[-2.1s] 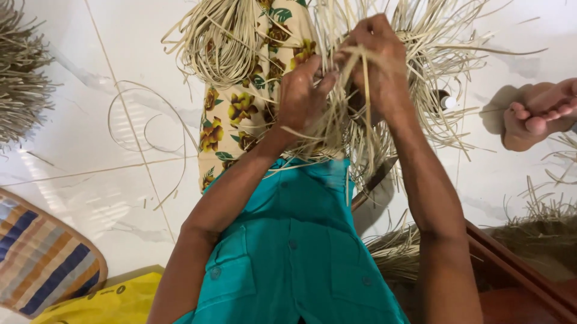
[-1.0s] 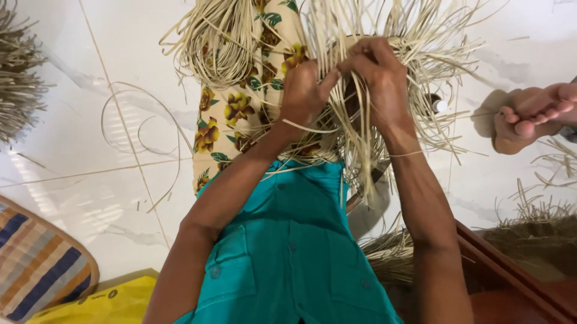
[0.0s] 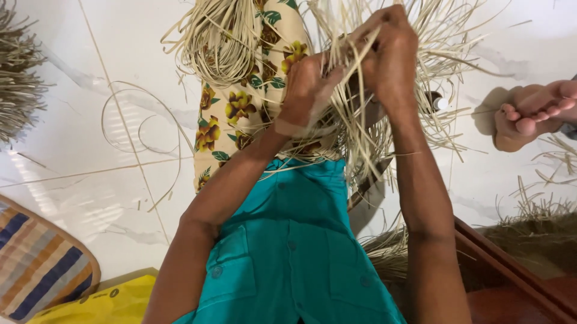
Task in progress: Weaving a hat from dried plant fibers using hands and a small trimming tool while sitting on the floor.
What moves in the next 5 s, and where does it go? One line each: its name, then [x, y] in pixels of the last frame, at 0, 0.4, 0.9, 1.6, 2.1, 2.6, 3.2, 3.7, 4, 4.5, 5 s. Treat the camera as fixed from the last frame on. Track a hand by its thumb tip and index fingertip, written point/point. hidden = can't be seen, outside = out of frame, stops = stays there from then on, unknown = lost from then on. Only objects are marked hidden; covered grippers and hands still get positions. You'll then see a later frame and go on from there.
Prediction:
single dried fiber strand: hidden hidden hidden hidden hidden hidden [513, 120] [413, 123] [410, 132] [396, 106] [395, 109]
left hand: [345, 66]/[339, 72] [346, 67]/[325, 79] [350, 65]/[333, 81] [357, 63]/[342, 73] [355, 63]/[337, 70] [352, 67]/[340, 71] [352, 64]/[330, 67] [396, 147]/[408, 127] [402, 139]/[399, 138] [383, 115]/[391, 114] [383, 119]/[390, 119]
right hand: [356, 41]/[355, 45] [358, 59]/[360, 56] [358, 44]/[359, 51] [373, 67]/[375, 62] [349, 113]/[349, 107] [365, 142]/[360, 126] [511, 134]/[526, 140] [421, 116]/[431, 128] [422, 128]/[426, 123] [380, 188]/[383, 188] [386, 183]/[396, 179]

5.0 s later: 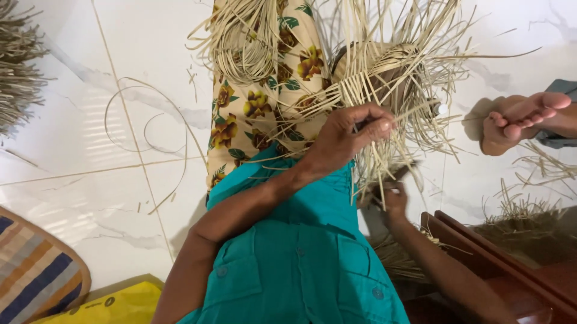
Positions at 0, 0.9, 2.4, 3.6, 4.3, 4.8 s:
small wooden-handled knife: [383, 185] [470, 168] [389, 218] [423, 195] [381, 207] [465, 199]
single dried fiber strand: [401, 115] [418, 168] [360, 198] [366, 185] [377, 188] [128, 107]
left hand: [389, 125]/[395, 125] [404, 159]/[395, 152] [354, 153]/[366, 163] [359, 178]/[364, 186] [352, 183]/[356, 177] [131, 121]/[138, 118]
right hand: [381, 188]/[392, 184] [434, 158]/[426, 163] [369, 220]/[360, 208] [374, 174]/[374, 176] [385, 195]/[381, 193] [463, 215]/[453, 201]

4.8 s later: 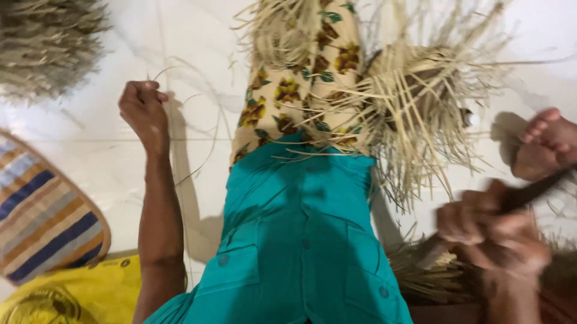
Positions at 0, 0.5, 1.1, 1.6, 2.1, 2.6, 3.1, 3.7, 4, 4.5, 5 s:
small wooden-handled knife: [496, 212] [439, 191] [434, 183] [435, 183] [434, 185] [406, 197] [406, 195] [403, 193] [399, 191] [400, 189] [444, 207]
single dried fiber strand: [159, 76] [201, 61] [210, 78] [207, 94] [212, 93] [191, 98] [177, 70] [161, 55] [320, 163] [378, 191] [367, 176]
long curled fiber strand: [189, 68] [189, 68] [189, 68] [170, 55] [179, 54] [190, 51] stops
left hand: [159, 89]/[167, 88] [215, 116]/[210, 106] [210, 116]/[207, 115] [212, 115]/[209, 98] [208, 106]/[211, 99] [186, 94]/[189, 92] [176, 76]/[171, 59] [176, 67]/[175, 54] [302, 177]/[308, 160] [365, 194]/[367, 192] [311, 162]/[311, 158]
right hand: [488, 230]/[479, 214] [429, 194]/[431, 203] [424, 192]/[428, 196] [424, 189]/[426, 198] [422, 192]/[426, 200] [397, 205]/[394, 209] [398, 201]/[398, 208] [397, 202]/[396, 209] [392, 206]/[387, 197] [394, 208]/[390, 199] [451, 204]/[449, 215]

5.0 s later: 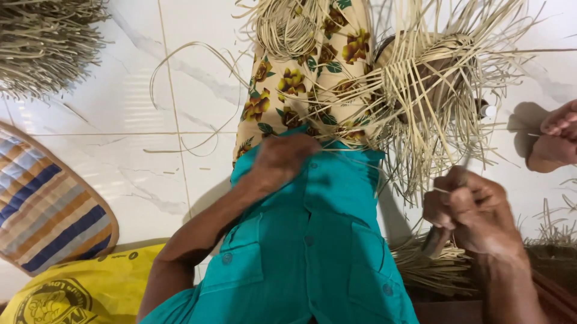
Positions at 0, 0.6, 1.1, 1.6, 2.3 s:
small wooden-handled knife: [449, 202] [471, 185] [402, 187] [398, 190] [401, 193]
single dried fiber strand: [370, 171] [143, 115] [311, 35] [406, 61] [402, 82]
left hand: [312, 157]/[313, 153] [130, 90]/[119, 78] [305, 37]/[310, 35] [397, 55]/[404, 57] [388, 77]/[383, 82]
right hand: [457, 199]/[455, 211] [509, 138]/[565, 140] [417, 174]/[411, 161] [414, 187]/[419, 190] [422, 86]/[422, 89]

